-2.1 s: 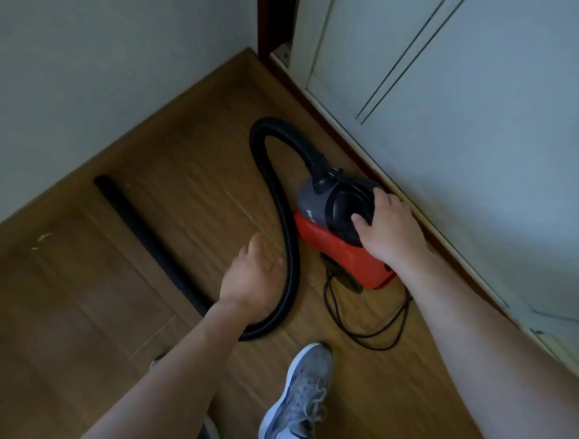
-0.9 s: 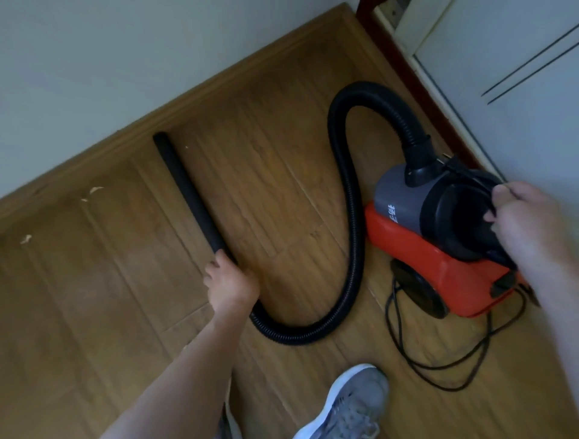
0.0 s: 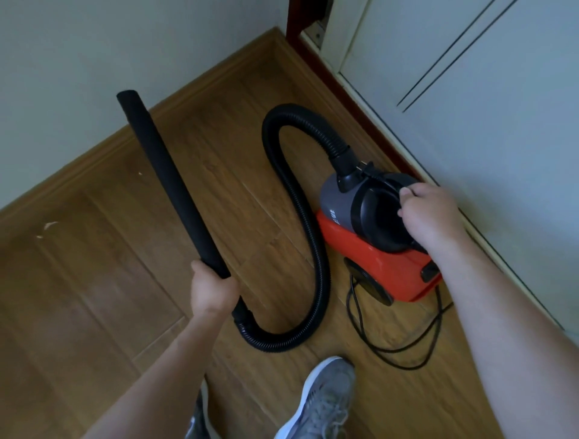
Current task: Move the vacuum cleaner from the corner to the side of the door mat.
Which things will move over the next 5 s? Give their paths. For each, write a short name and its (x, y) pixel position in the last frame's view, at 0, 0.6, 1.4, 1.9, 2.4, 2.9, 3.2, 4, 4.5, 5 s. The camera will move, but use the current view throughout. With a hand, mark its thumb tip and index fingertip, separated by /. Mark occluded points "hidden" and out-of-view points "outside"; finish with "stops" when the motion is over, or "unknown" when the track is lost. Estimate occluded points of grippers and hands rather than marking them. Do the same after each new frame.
red and black vacuum cleaner: (378, 234) (409, 233) hidden hidden hidden hidden hidden hidden hidden hidden
black vacuum wand with hose: (181, 201) (215, 81) hidden hidden hidden hidden hidden hidden hidden hidden
black power plug with cord: (370, 170) (409, 146) hidden hidden hidden hidden hidden hidden hidden hidden
left hand: (229, 281)/(216, 268) (258, 244)/(231, 226) unknown
right hand: (405, 187)/(393, 203) (451, 179)/(435, 202) unknown

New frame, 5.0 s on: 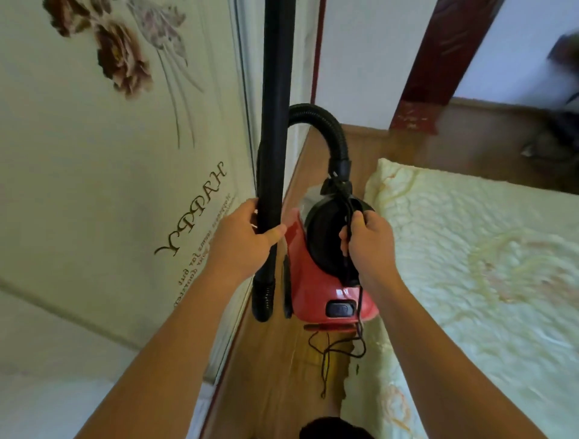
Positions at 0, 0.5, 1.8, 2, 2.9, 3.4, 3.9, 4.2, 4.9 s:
red and black vacuum cleaner: (327, 259) (365, 184) (385, 72) (392, 60) (416, 37) (446, 33) (471, 33) (490, 35) (515, 44)
black vacuum wand with hose: (274, 131) (333, 81) (371, 18) (378, 11) outside outside outside outside (505, 13)
black power plug with cord: (339, 186) (374, 128) (397, 40) (402, 31) (434, 15) (462, 14) (487, 16) (505, 18) (523, 32)
left hand: (287, 221)/(276, 208) (334, 151)/(328, 141) (366, 55)/(365, 52) (374, 46)/(372, 44) (404, 24)/(404, 20) (433, 21)/(433, 20) (460, 20)/(460, 19) (479, 21)/(480, 20) (500, 32)/(500, 31)
right hand: (359, 211)/(346, 230) (391, 150)/(377, 161) (403, 54)/(396, 59) (408, 44)/(402, 49) (436, 24)/(429, 27) (464, 22)/(457, 26) (490, 22)/(483, 27) (507, 25)/(501, 27) (528, 36)/(523, 38)

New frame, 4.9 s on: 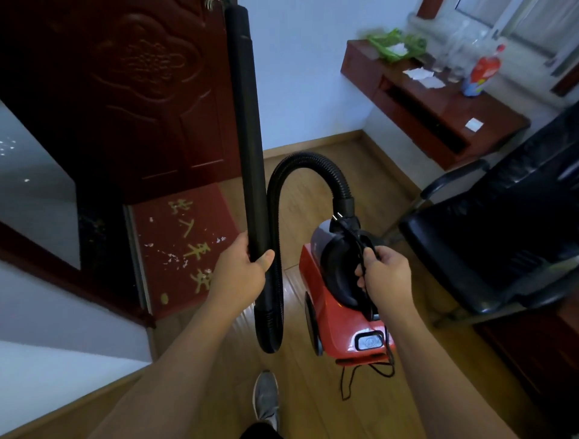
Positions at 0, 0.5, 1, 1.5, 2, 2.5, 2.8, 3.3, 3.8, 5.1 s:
red and black vacuum cleaner: (344, 291) (349, 252) (344, 262) (320, 270) (311, 270) (305, 273) stops
black vacuum wand with hose: (252, 158) (292, 141) (290, 179) (279, 220) (276, 229) (274, 236) (271, 239) (272, 240) (272, 241) (245, 269)
black power plug with cord: (343, 224) (349, 190) (338, 212) (313, 235) (303, 241) (298, 246) stops
left hand: (272, 249)/(270, 235) (304, 205)/(301, 198) (305, 229)/(299, 224) (290, 253)/(286, 247) (286, 258)/(282, 252) (283, 262)/(281, 257) (283, 266)/(280, 261) (283, 266)/(279, 261) (284, 267)/(280, 262) (254, 281)/(245, 275)
right hand: (368, 248)/(356, 256) (371, 207)/(362, 217) (356, 223)/(352, 233) (327, 244)/(323, 251) (314, 248)/(311, 254) (308, 254)/(305, 259) (307, 254)/(304, 259) (306, 254)/(303, 259) (305, 253)/(302, 255) (297, 251)/(301, 246)

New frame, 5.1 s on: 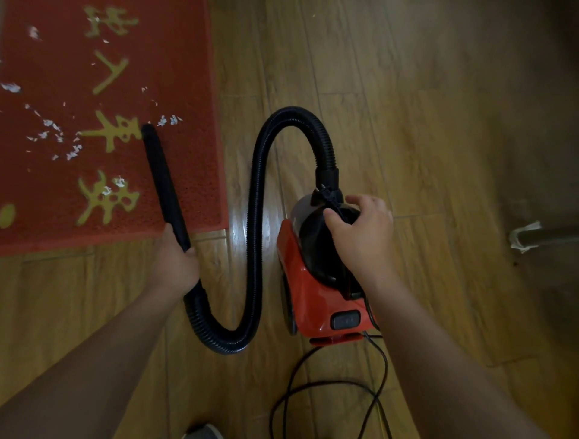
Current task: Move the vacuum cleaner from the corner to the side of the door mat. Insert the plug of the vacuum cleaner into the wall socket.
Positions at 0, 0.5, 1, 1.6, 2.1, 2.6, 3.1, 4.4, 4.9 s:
black vacuum wand with hose: (172, 210) (167, 199) (162, 185) (162, 185) (162, 185) (162, 185) hidden hidden hidden
black power plug with cord: (327, 196) (327, 193) (370, 173) outside hidden hidden hidden hidden hidden
left hand: (191, 247)/(176, 223) (207, 233)/(161, 205) (255, 220)/(198, 173) (542, 422)/(426, 234) unknown
right hand: (330, 206)/(347, 195) (326, 200)/(327, 204) (373, 180)/(370, 186) outside unknown

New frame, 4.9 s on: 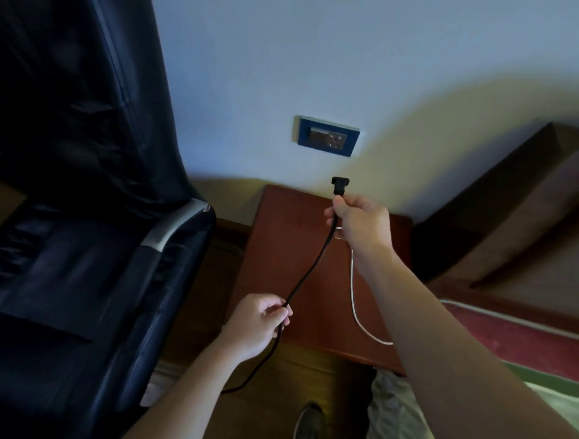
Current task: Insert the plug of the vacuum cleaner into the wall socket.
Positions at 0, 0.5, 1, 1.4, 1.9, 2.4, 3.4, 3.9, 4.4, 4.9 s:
black power plug with cord: (340, 185) (334, 149) (333, 143) (332, 140) (333, 139) (333, 134) stops
left hand: (282, 307)/(291, 315) (285, 257)/(292, 261) (281, 252)/(288, 258) (283, 248)/(289, 254) (285, 245)/(290, 251) (282, 238)/(289, 244) (279, 235)/(285, 241) (282, 222)/(270, 199) (263, 190)/(253, 163) (165, 107)/(166, 79)
right hand: (337, 197)/(333, 198) (333, 164)/(328, 166) (331, 160)/(326, 161) (332, 155)/(326, 158) (331, 153)/(325, 156) (331, 147)/(326, 150) (331, 146)/(326, 152) (327, 144)/(340, 142) (325, 141)/(338, 124) (332, 89)/(335, 88)

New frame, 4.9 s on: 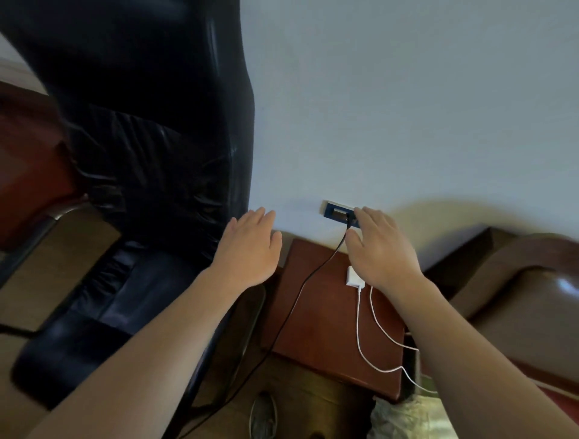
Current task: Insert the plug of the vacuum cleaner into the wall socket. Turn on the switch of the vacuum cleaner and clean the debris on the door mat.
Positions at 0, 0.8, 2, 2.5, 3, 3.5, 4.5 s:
left hand: (276, 229)/(271, 208) (85, 408)/(64, 344) unknown
right hand: (354, 230)/(354, 222) (297, 336)/(294, 305) unknown

